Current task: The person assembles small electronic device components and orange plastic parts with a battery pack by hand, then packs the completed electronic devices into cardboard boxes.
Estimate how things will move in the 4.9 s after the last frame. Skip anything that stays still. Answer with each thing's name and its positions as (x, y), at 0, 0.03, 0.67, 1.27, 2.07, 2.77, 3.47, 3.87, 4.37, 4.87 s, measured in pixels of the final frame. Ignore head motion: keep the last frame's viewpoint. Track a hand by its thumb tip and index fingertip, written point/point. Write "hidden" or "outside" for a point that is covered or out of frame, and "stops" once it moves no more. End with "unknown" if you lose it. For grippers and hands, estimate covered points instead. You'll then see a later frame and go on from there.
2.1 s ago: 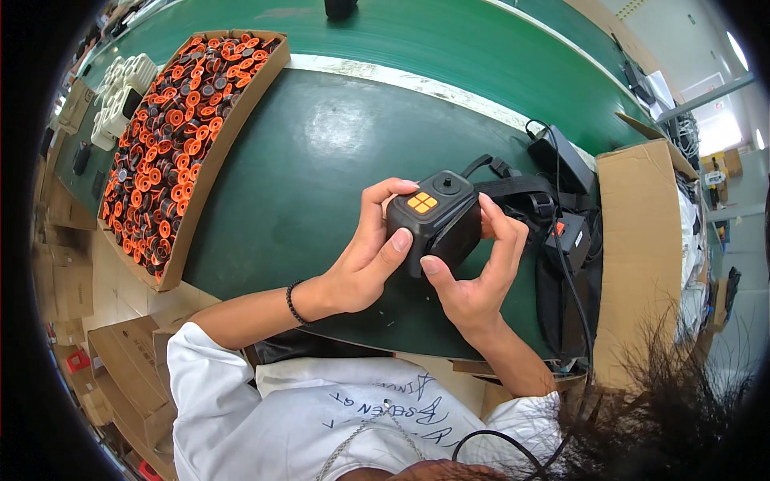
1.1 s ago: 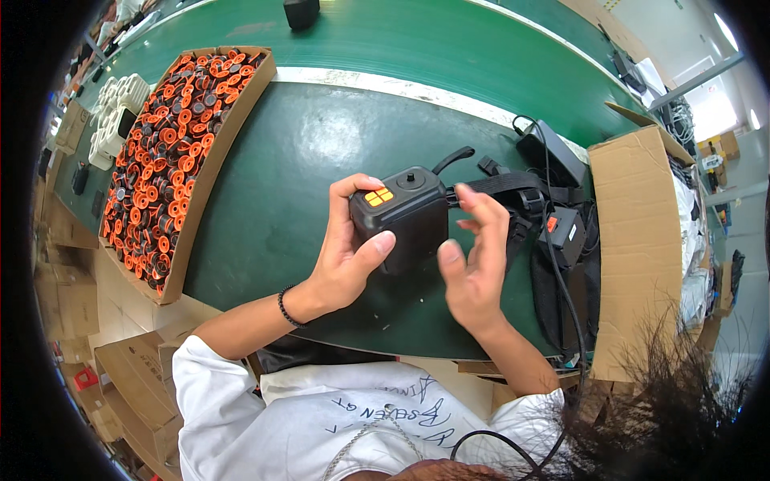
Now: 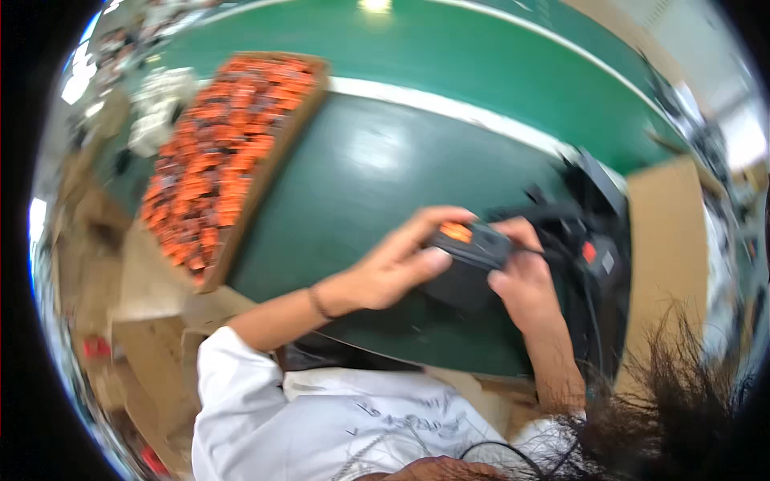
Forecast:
black speaker with orange buttons: (467, 259) (471, 259) (474, 258) (476, 248) (470, 245) (480, 254) (478, 259) (481, 257) (484, 248) (480, 259)
left hand: (443, 251)/(466, 211) (453, 253)/(474, 214) (452, 242)/(472, 218) (449, 241)/(471, 218) (445, 235)/(452, 200) (460, 271)/(467, 213) (456, 284)/(460, 219) (460, 278)/(459, 218) (449, 258)/(433, 172) (455, 280)/(463, 216)
right hand: (492, 280)/(501, 232) (493, 281)/(504, 232) (507, 269)/(511, 225) (503, 259)/(509, 220) (470, 276)/(499, 220) (464, 288)/(496, 226) (485, 292)/(502, 233) (485, 292)/(504, 233) (466, 288)/(504, 223) (494, 290)/(514, 225)

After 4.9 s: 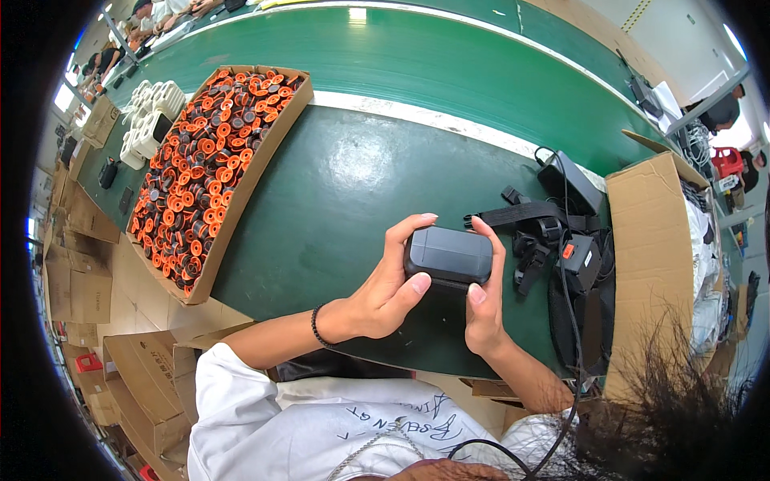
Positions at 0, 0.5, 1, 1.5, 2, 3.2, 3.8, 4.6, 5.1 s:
black speaker with orange buttons: (449, 257) (430, 273) (428, 257) (444, 251) (507, 224) (497, 250) (485, 254) (458, 55) (310, 37)
small orange round knob: hidden hidden hidden hidden hidden (444, 238) (441, 241) (461, 33) (311, 18)
left hand: (425, 280)/(428, 215) (447, 277)/(441, 214) (453, 275)/(438, 185) (428, 260)/(433, 182) (326, 175)/(320, 154) (429, 229)/(443, 200) (436, 239)/(442, 211) (455, 68)/(447, 30) (266, 400)/(285, 369)
right hand: (466, 287)/(481, 221) (489, 285)/(486, 226) (472, 243)/(484, 216) (460, 259)/(489, 204) (541, 225)/(525, 207) (500, 244)/(502, 212) (481, 252)/(508, 219) (488, 228)/(501, 203) (422, 297)/(428, 252)

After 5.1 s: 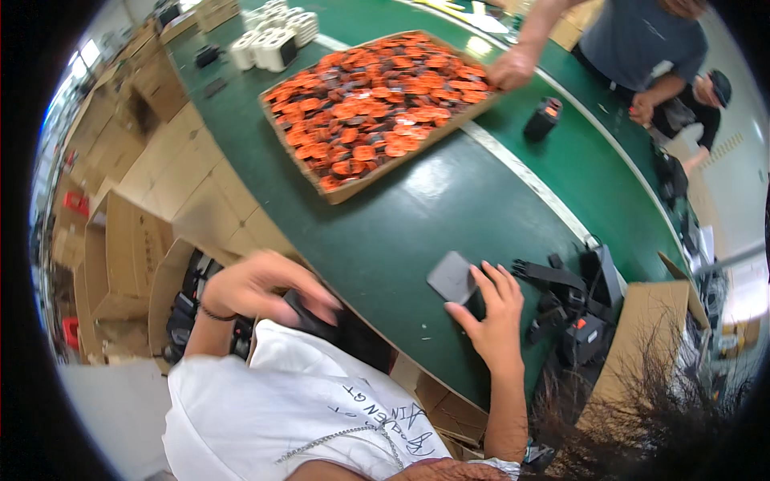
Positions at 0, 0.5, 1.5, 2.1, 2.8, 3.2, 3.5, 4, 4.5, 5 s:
dark square speaker grille: (452, 278) (480, 269) (475, 277) (512, 271) (534, 277) (531, 278) (538, 280) (528, 276) (545, 286) (524, 284)
black speaker with orange buttons: hidden (222, 313) (223, 297) (408, 244) (494, 266) (493, 270) (506, 246) (503, 251) (508, 248) (513, 255)
left hand: (291, 324)/(322, 306) (234, 313)/(222, 309) (232, 311)/(218, 296) (390, 251)/(414, 204) (496, 217)/(516, 251) (497, 254)/(511, 251) (502, 218)/(519, 223) (498, 258)/(515, 212) (486, 272)/(512, 211) (500, 244)/(512, 214)
right hand: (454, 306)/(477, 272) (518, 262)/(507, 263) (509, 276)/(497, 271) (526, 278)/(529, 259) (543, 285)/(546, 263) (537, 282)/(542, 260) (556, 287)/(561, 267) (531, 286)/(549, 269) (553, 289)/(569, 275) (528, 286)/(545, 277)

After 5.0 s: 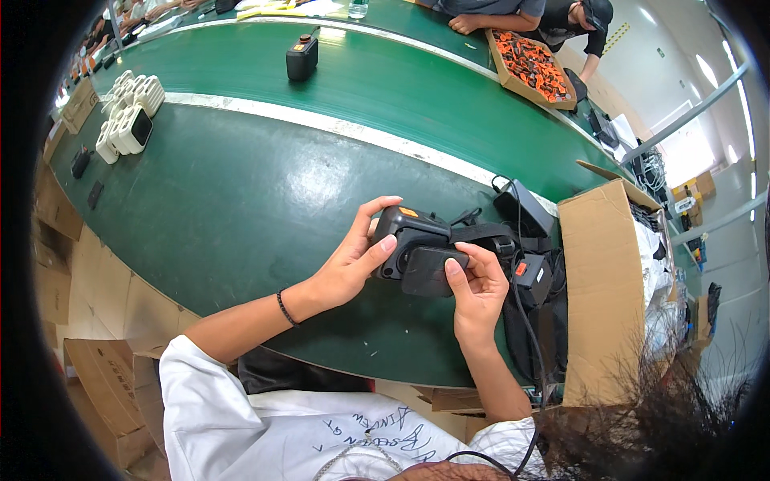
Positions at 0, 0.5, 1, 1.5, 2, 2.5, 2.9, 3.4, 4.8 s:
dark square speaker grille: (433, 272) (428, 273) (418, 275) (408, 285) (414, 250) (413, 247) (412, 242) (416, 241) (407, 248)
black speaker with orange buttons: (411, 244) (419, 252) (418, 263) (410, 273) (407, 247) (407, 246) (409, 243) (418, 240) (406, 237)
left hand: (393, 239)/(397, 201) (405, 263)/(406, 216) (399, 263)/(401, 223) (389, 269)/(400, 232) (402, 282)/(397, 203) (394, 276)/(392, 196) (396, 274)/(394, 199) (394, 276)/(399, 194) (390, 250)/(391, 206)
right hand: (444, 265)/(459, 248) (443, 267)/(456, 251) (448, 259)/(467, 238) (444, 273)/(440, 241) (412, 280)/(440, 231) (414, 278)/(442, 227) (422, 277)/(446, 229) (424, 276)/(451, 223) (415, 282)/(449, 221)

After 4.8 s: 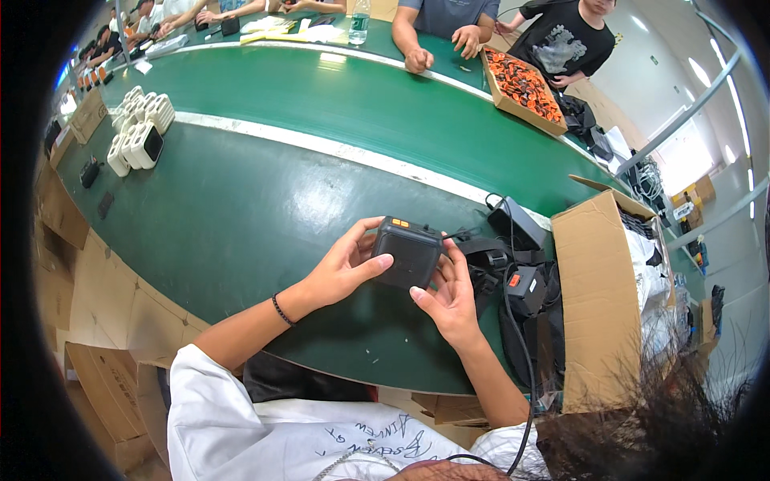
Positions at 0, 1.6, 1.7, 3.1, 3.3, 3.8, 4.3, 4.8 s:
black speaker with orange buttons: (407, 254) hidden hidden (477, 50) stops
black speaker with orange buttons: hidden (213, 411) (208, 420) (368, 277) (368, 275) (365, 282) stops
left hand: (389, 262)/(391, 222) (214, 417)/(197, 408) (215, 425)/(197, 415) (363, 296)/(359, 237) (362, 296)/(362, 237) (515, 200)/(536, 188) (611, 221)/(620, 207) (587, 233)/(593, 214)
right hand: (414, 292)/(445, 236) (419, 280)/(420, 259) (408, 285)/(408, 264) (639, 350)/(641, 343) (658, 304)/(665, 288) (634, 319)/(634, 289) (647, 290)/(648, 276) (623, 246)/(618, 219)

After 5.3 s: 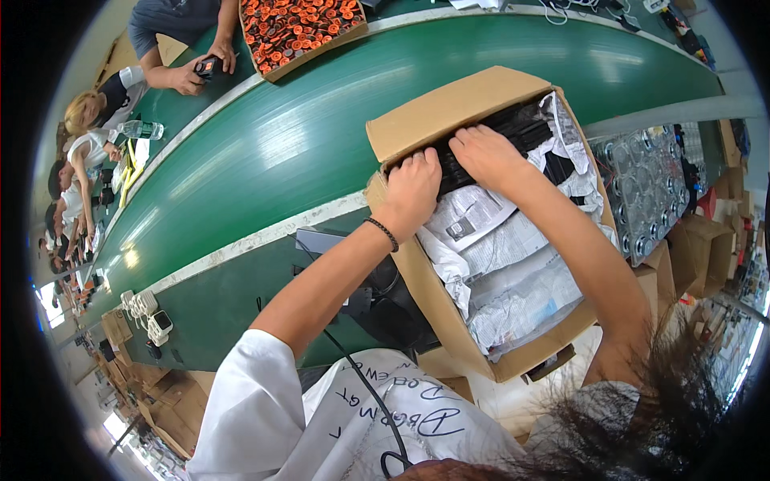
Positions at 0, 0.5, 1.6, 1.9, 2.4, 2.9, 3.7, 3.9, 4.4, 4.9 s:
stack of black speaker grilles: (448, 166) (459, 158) (270, 273) (268, 282) (269, 278) (269, 278) (269, 278) (269, 278) (269, 278) hidden
stack of black speaker grilles: (523, 127) (523, 127) (523, 127) (523, 127) (523, 127) (518, 134) (510, 135) (514, 135) (511, 167) (231, 317)
left hand: (421, 188)/(427, 164) (433, 174)/(431, 158) (274, 288)/(247, 263) (283, 300)/(236, 275) (289, 293)/(262, 258) (508, 177)/(491, 124) (493, 157)/(488, 128) (494, 146)/(493, 128) (475, 185)/(481, 126) (241, 332)/(207, 300)
right hand: (469, 158)/(462, 150) (482, 159)/(463, 142) (285, 284)/(297, 246) (289, 302)/(286, 240) (396, 223)/(402, 201) (540, 149)/(518, 109) (525, 147)/(514, 120) (525, 148)/(509, 115) (531, 187)/(508, 126) (240, 293)/(219, 289)

